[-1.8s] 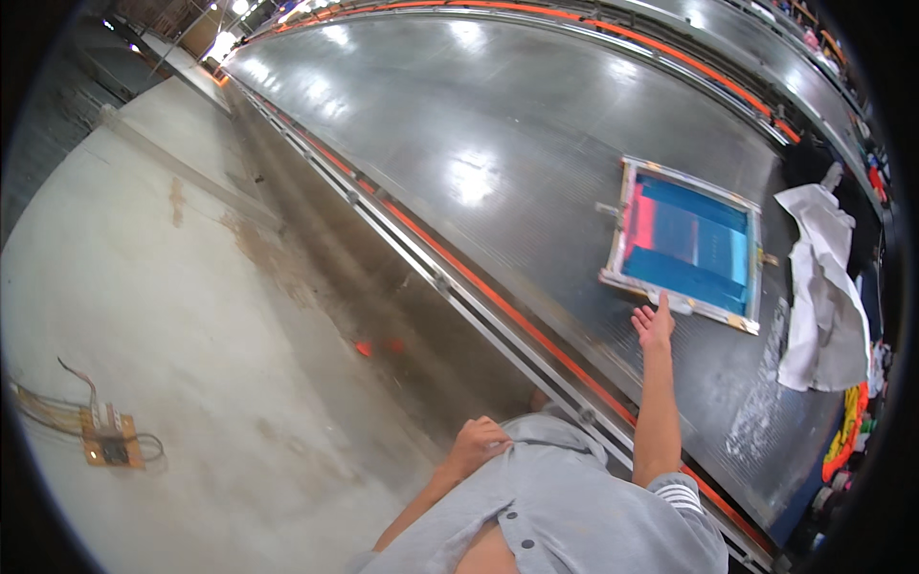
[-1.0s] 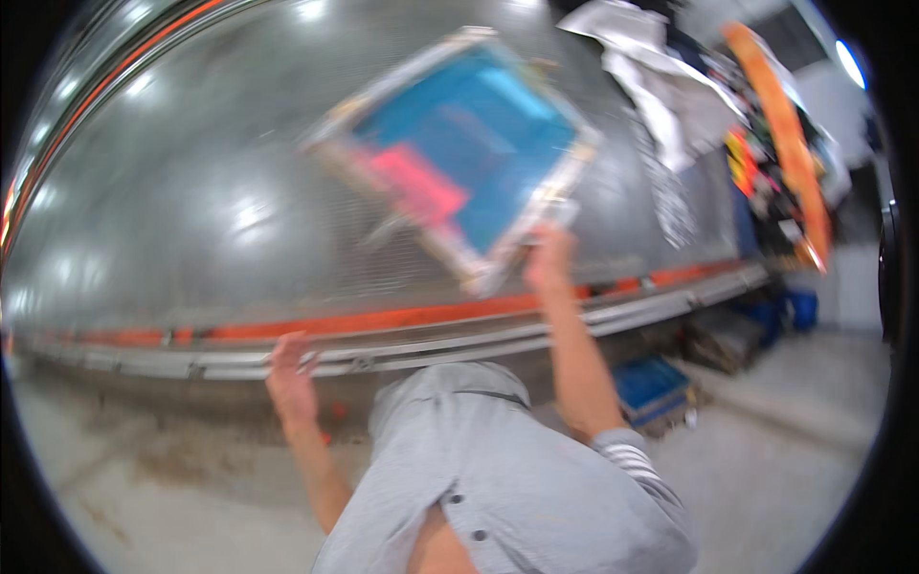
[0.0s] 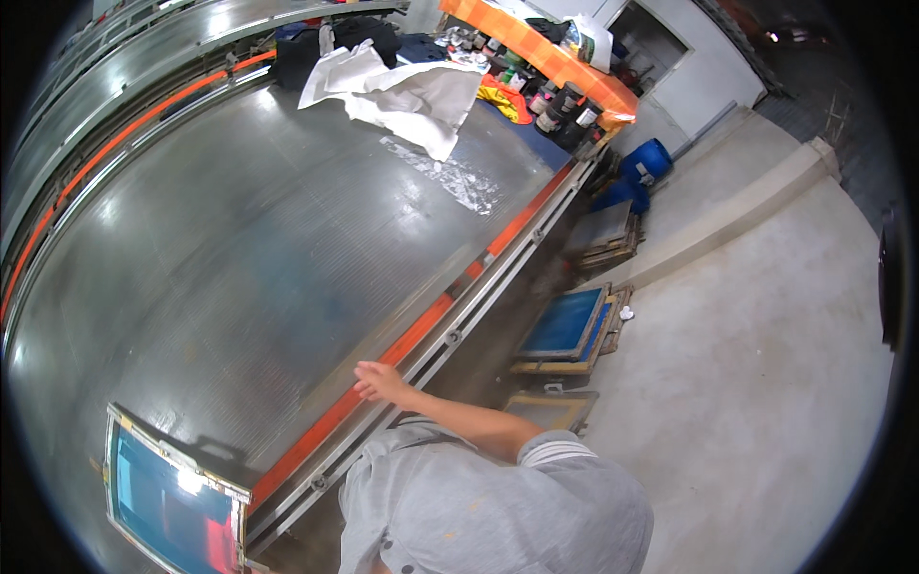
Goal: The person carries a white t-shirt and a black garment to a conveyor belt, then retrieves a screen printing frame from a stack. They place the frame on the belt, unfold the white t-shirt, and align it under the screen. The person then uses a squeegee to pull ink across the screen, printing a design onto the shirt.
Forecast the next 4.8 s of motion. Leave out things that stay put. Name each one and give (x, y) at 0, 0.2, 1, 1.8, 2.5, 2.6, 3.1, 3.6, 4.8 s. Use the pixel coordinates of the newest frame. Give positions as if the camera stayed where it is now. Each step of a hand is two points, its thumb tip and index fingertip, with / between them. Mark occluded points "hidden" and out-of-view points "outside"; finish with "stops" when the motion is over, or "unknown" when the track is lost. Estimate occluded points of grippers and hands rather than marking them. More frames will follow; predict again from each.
white shirt-shaped sheet: (398, 93) (398, 93) (398, 93) (370, 122) (266, 309) (274, 317) (276, 325) (264, 343) (266, 349)
left hand: (229, 553)/(216, 558) (235, 562)/(226, 564) outside (302, 245)/(313, 240) (244, 421)/(241, 419) (239, 427)/(237, 427) (240, 439)/(238, 435) (227, 461)/(227, 461) (260, 470)/(243, 468)
right hand: (357, 370)/(358, 365) (399, 336)/(395, 339) (458, 120)/(459, 110) (404, 169)/(391, 154) (440, 241)/(448, 237) (457, 243)/(466, 239) (421, 292)/(431, 286) (395, 314)/(400, 308) (345, 435)/(341, 423)

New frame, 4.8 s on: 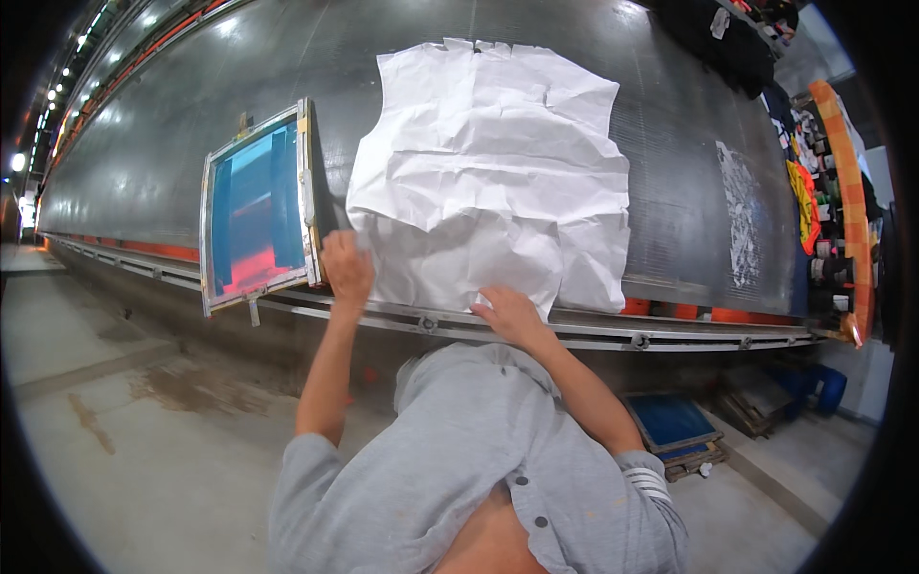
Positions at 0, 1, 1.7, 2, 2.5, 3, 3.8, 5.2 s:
white shirt-shaped sheet: (491, 179) (476, 168) (487, 167) (497, 190) (507, 200) (488, 202) (479, 216) (451, 226)
left hand: (373, 257)/(361, 241) (386, 283)/(371, 286) (349, 187)/(337, 189) (325, 231)/(329, 220) (362, 260)/(350, 236) (359, 223)/(351, 224) (349, 238)/(338, 242) (334, 242)/(323, 236)
right hand: (477, 308)/(484, 296) (459, 301)/(466, 294) (598, 214)/(600, 215) (637, 256)/(635, 242) (625, 291)/(625, 285) (620, 258)/(621, 262) (589, 280)/(597, 283) (580, 266)/(582, 275)

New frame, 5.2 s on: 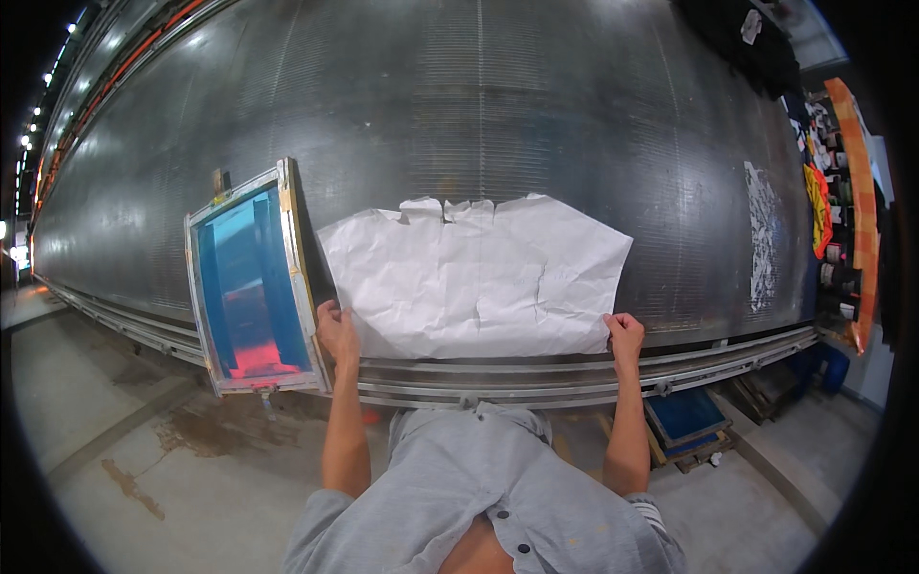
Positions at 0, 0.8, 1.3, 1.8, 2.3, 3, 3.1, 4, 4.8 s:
blue screen printing frame: (253, 284) (243, 300) (249, 299) (263, 298) (194, 120) (483, 198) (486, 225) (476, 252) (476, 259)
left hand: (347, 309)/(333, 302) (359, 335)/(337, 320) (295, 414)/(282, 408) (231, 433)/(223, 433) (30, 286)/(32, 303) (216, 189)/(153, 143) (295, 270)/(256, 247) (389, 315)/(370, 298) (361, 321)/(350, 315)
right hand: (608, 315)/(609, 323) (574, 302)/(586, 294) (321, 349)/(327, 335) (386, 345)/(382, 332) (616, 282)/(663, 238) (600, 290)/(609, 273) (584, 299)/(591, 280) (553, 306)/(578, 298) (594, 325)/(617, 319)

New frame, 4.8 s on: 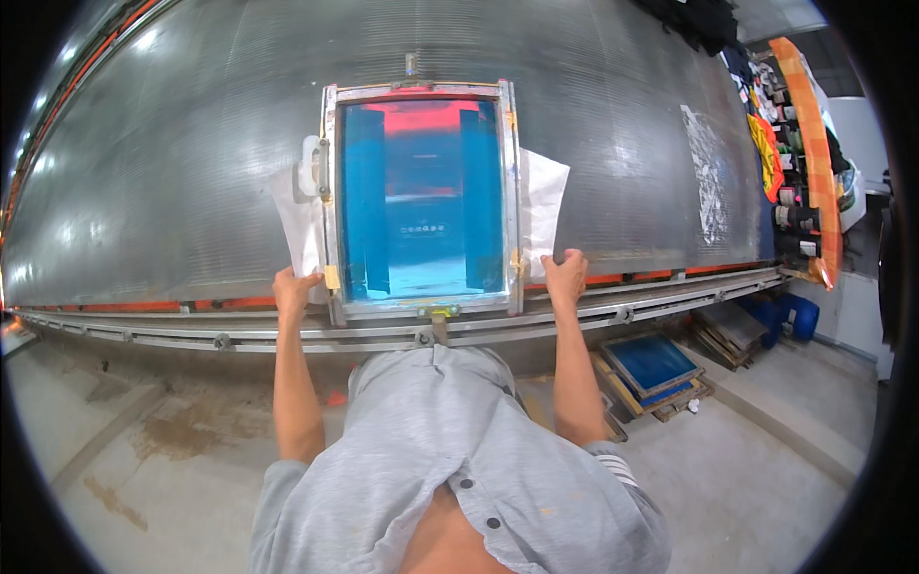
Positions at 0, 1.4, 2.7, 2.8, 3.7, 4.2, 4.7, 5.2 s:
white shirt-shaped sheet: (422, 224) (422, 245) (423, 240) (421, 239) (422, 252) stops
left hand: (317, 275)/(306, 272) (299, 297)/(287, 292) (297, 289)/(294, 294) (297, 288)/(293, 295) (300, 287)/(291, 278) (301, 287)/(293, 279) (301, 285)/(283, 274) (298, 278)/(284, 270)
right hand: (544, 258)/(566, 251) (551, 283)/(560, 273) (554, 258)/(559, 266) (555, 257)/(559, 265) (556, 270)/(561, 268) (558, 270)/(560, 267) (562, 256)/(580, 248) (507, 238)/(526, 226)

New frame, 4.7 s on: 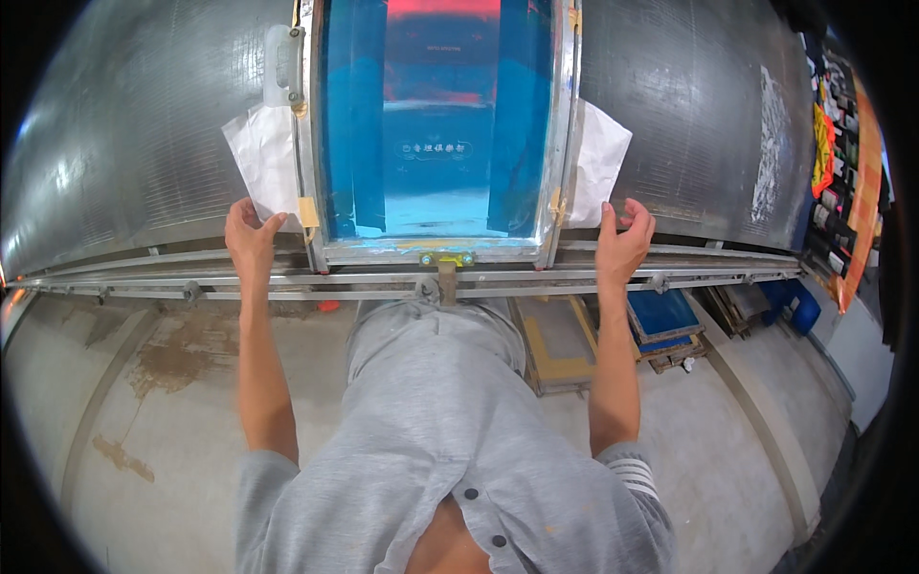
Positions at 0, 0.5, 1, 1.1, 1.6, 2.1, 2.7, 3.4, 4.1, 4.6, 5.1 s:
white shirt-shaped sheet: (429, 168) (430, 165) (425, 169) (426, 168) (425, 170) (424, 171) (424, 177) (421, 184) stops
left hand: (276, 214)/(254, 202) (272, 206)/(256, 195) (270, 212)/(261, 198) (273, 210)/(266, 195) (263, 204)/(247, 195) (287, 207)/(267, 202) (253, 187)/(221, 186) (274, 229)/(264, 213) (286, 236)/(273, 221) (289, 243)/(278, 226) (279, 236)/(267, 225)
right hand: (609, 207)/(632, 201) (546, 171)/(573, 160) (551, 174)/(577, 164) (549, 173)/(575, 162) (545, 170)/(573, 159) (610, 227)/(619, 222) (617, 147)/(635, 139) (612, 171)/(623, 161) (597, 191)/(613, 173) stops

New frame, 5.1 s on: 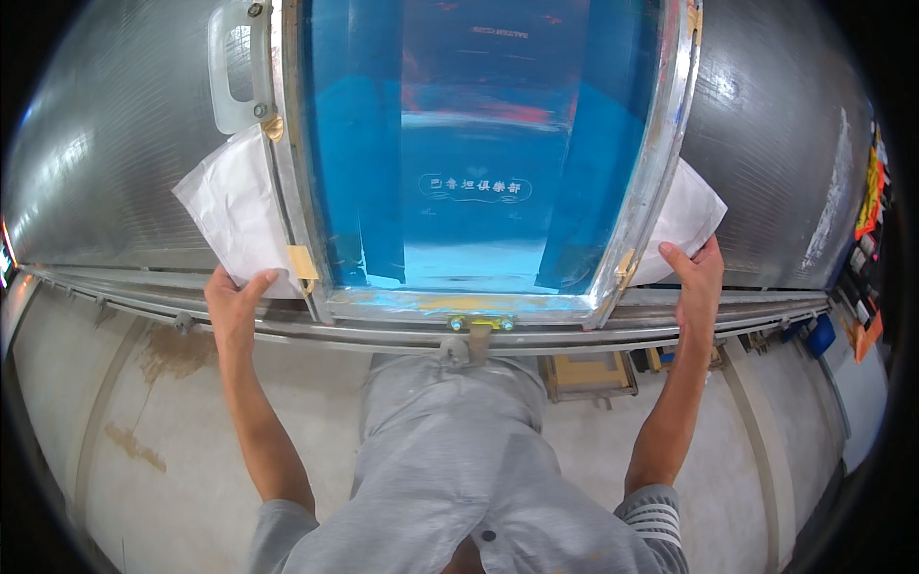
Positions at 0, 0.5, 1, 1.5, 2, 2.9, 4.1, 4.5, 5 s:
left hand: (272, 273)/(258, 254) (282, 270)/(263, 239) (295, 274)/(274, 241) (298, 283)/(286, 251) (291, 279)/(277, 254) (262, 258)/(245, 255) (264, 245)/(256, 258) (272, 260)/(256, 243) (279, 274)/(257, 240)
right hand: (666, 242)/(684, 214) (684, 230)/(696, 209) (669, 221)/(691, 194) (670, 228)/(690, 198) (670, 232)/(693, 203) (670, 229)/(695, 206) (636, 192)/(664, 179) (676, 221)/(696, 216) (638, 267)/(655, 239)

